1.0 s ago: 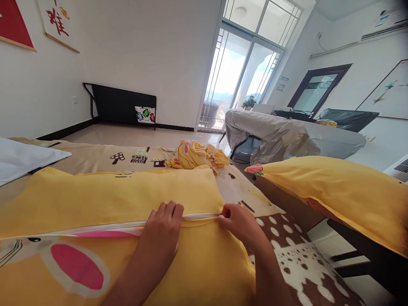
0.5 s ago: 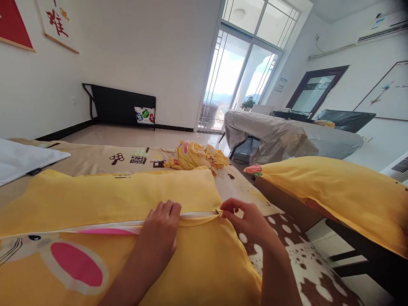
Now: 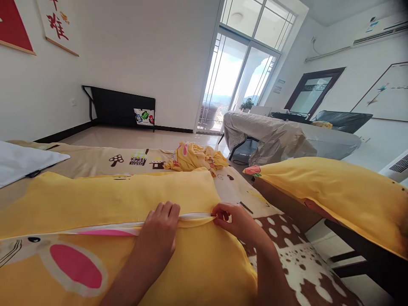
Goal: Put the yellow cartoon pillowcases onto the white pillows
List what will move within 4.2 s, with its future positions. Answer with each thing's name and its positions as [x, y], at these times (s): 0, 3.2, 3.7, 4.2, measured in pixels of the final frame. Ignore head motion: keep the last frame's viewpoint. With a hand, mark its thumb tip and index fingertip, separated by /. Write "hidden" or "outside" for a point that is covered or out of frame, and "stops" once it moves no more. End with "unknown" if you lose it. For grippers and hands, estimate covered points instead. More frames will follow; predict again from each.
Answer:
pillow in yellow rabbit pillowcase: [121, 240] hidden [120, 262] [114, 281]

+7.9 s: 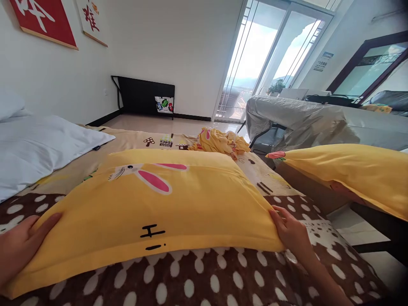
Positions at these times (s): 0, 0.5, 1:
pillow in yellow rabbit pillowcase: [163, 204] [163, 229] [175, 215]
right hand: [272, 211]/[271, 209] [285, 234]/[282, 226] [209, 158]/[208, 154]

